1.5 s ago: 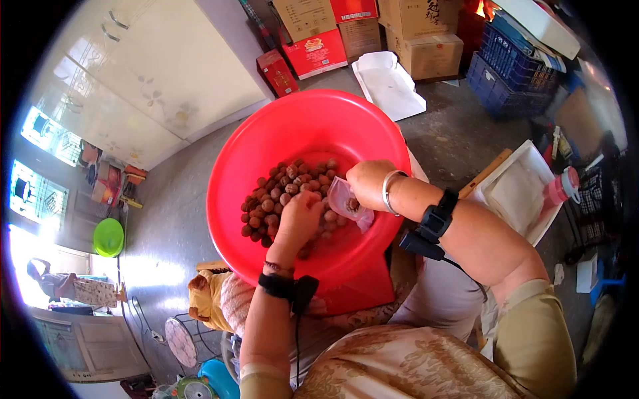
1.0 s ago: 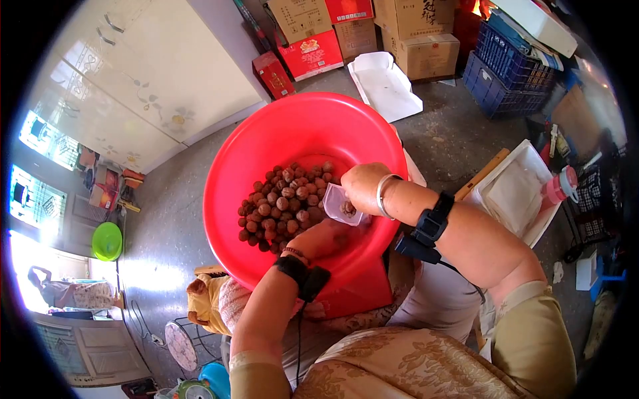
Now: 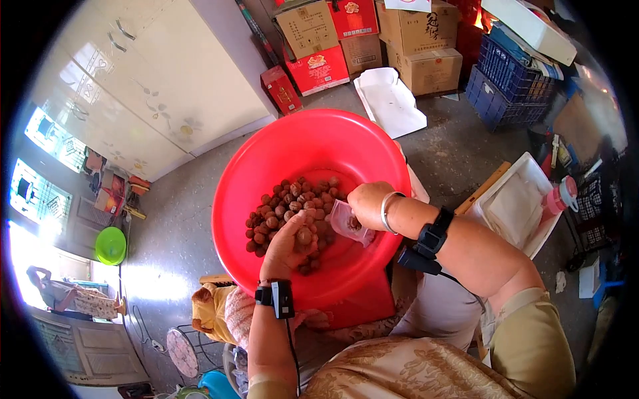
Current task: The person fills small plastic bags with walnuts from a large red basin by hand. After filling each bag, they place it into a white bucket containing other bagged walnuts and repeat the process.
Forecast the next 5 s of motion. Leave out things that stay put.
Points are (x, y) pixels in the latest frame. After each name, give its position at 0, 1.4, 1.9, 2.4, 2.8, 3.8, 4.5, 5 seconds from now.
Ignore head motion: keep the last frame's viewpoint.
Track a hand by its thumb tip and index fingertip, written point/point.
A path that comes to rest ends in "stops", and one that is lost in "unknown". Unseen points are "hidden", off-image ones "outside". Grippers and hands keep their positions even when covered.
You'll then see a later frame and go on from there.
left hand: (304, 211)/(314, 209) (295, 209)/(310, 209) (285, 207)/(306, 206) (307, 213)/(320, 208) (317, 225)/(320, 214) (306, 213)/(316, 210) (316, 257)/(314, 255) (317, 266)/(317, 265)
right hand: (366, 210)/(365, 209) (358, 215)/(360, 210) (351, 212)/(358, 208) (354, 216)/(356, 209) (350, 213)/(356, 209) (355, 211)/(355, 209) stops

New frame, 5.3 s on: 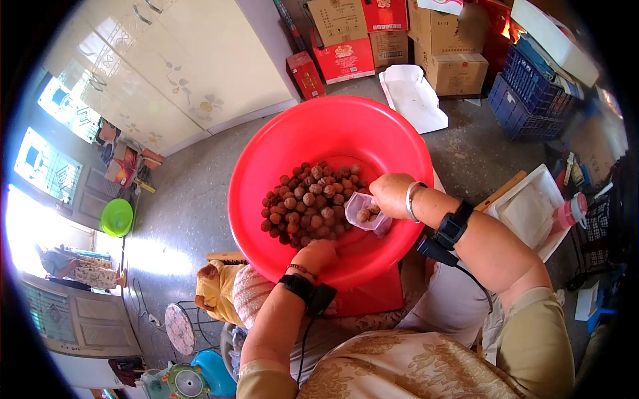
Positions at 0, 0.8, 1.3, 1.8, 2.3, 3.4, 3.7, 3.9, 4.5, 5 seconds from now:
left hand: (335, 251)/(335, 249) (335, 200)/(343, 200) (339, 199)/(346, 199) (334, 202)/(334, 190) (338, 254)/(339, 247) (329, 206)/(327, 196) (304, 227)/(303, 221) (311, 240)/(310, 238) (312, 226)/(310, 221) (348, 209)/(340, 189)

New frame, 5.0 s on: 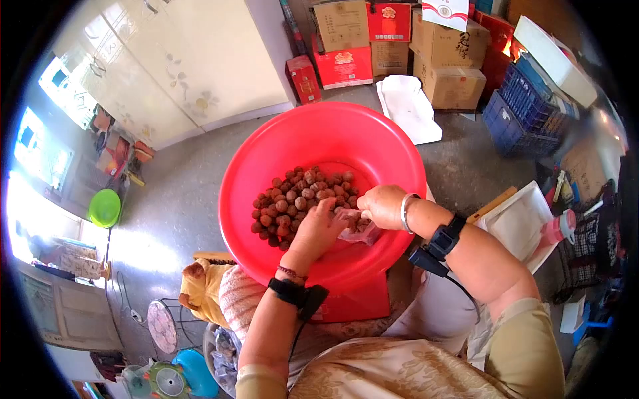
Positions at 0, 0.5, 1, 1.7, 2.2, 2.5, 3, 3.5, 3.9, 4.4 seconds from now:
small clear plastic bag of walnuts: (357, 226) (360, 229) (365, 222) (376, 224) stops
left hand: (341, 215)/(334, 195) (343, 219)/(350, 214) (343, 217)/(347, 217) (316, 233)/(313, 231) (319, 259)/(319, 248) (327, 262)/(325, 257) (336, 209)/(350, 232) (356, 212)/(363, 214) (369, 225)/(370, 211) (348, 224)/(349, 216)
right hand: (370, 211)/(370, 210) (375, 215)/(382, 211) (378, 205)/(378, 201) (388, 210)/(387, 200) (389, 214)/(386, 203) (389, 215)/(386, 204) (392, 208)/(390, 205) (388, 216)/(389, 207) (387, 211)/(387, 205) (390, 203)/(387, 202)

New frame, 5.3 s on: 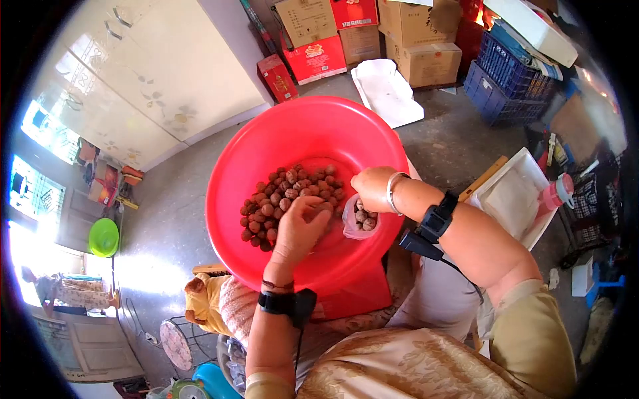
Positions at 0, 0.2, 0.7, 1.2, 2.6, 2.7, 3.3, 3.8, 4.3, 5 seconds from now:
small clear plastic bag of walnuts: (361, 218) (362, 217) (349, 225) (333, 235) (190, 389) outside outside outside (235, 393) (234, 386)
left hand: (326, 212)/(321, 201) (350, 217)/(343, 196) (325, 217)/(335, 207) (312, 226)/(314, 220) (171, 395)/(176, 395) outside outside outside (241, 385)/(241, 385) (237, 374)/(237, 373)
right hand: (373, 195)/(370, 194) (374, 196)/(370, 194) (361, 208)/(357, 192) (347, 212)/(343, 213) (346, 156)/(353, 159) (352, 154)/(359, 157) (392, 145)/(401, 148) (409, 142)/(416, 146) (411, 143)/(417, 147) (411, 149)/(419, 153)

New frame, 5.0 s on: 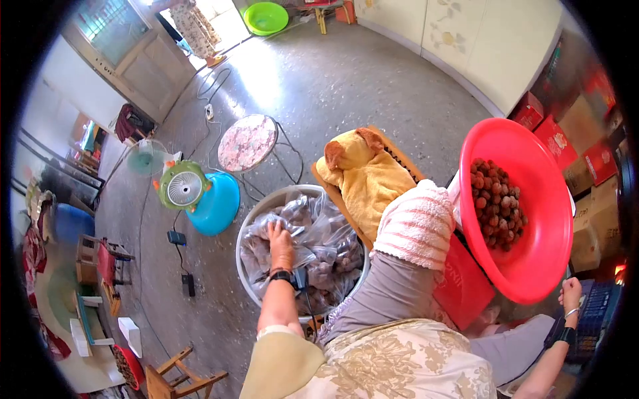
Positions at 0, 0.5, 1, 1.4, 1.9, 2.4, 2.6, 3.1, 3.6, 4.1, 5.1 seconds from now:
small clear plastic bag of walnuts: (267, 236) (270, 229) (290, 222) hidden hidden hidden hidden hidden hidden hidden hidden
small clear plastic bag: hidden hidden hidden hidden hidden (549, 361) (580, 339) (569, 262) (543, 259) (537, 267) (538, 263)
left hand: (288, 233)/(289, 232) (278, 227)/(262, 220) (284, 234)/(281, 227) (315, 213)/(300, 193) (370, 185)/(362, 158) (448, 192)/(446, 163) (499, 201)/(501, 186) (560, 252)/(554, 254) (533, 245)/(531, 240) (517, 219)/(518, 213) (549, 250)/(552, 243)
right hand: (567, 277)/(567, 283) (567, 278)/(566, 284) (567, 277)/(566, 284) (586, 314)/(583, 320) (533, 363)/(532, 367) (551, 362)/(549, 363) (583, 335)/(581, 337) (551, 258)/(552, 257) (556, 253)/(556, 256) (549, 261)/(548, 261) (548, 257)/(547, 256)

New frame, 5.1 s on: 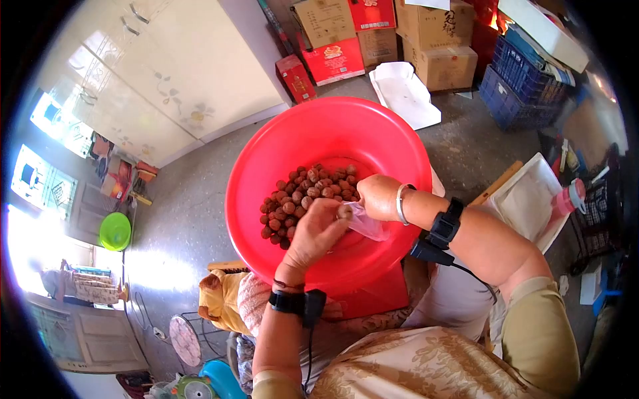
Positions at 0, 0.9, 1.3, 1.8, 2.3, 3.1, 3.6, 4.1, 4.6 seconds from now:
left hand: (342, 216)/(339, 203) (325, 205)/(325, 197) (321, 218)/(322, 208) (328, 211)/(326, 205) (346, 204)/(339, 191) (326, 252)/(322, 248) (327, 250)/(324, 246) (336, 251)/(335, 242) (350, 209)/(346, 199)
right hand: (367, 202)/(369, 198) (374, 193)/(373, 192) stops

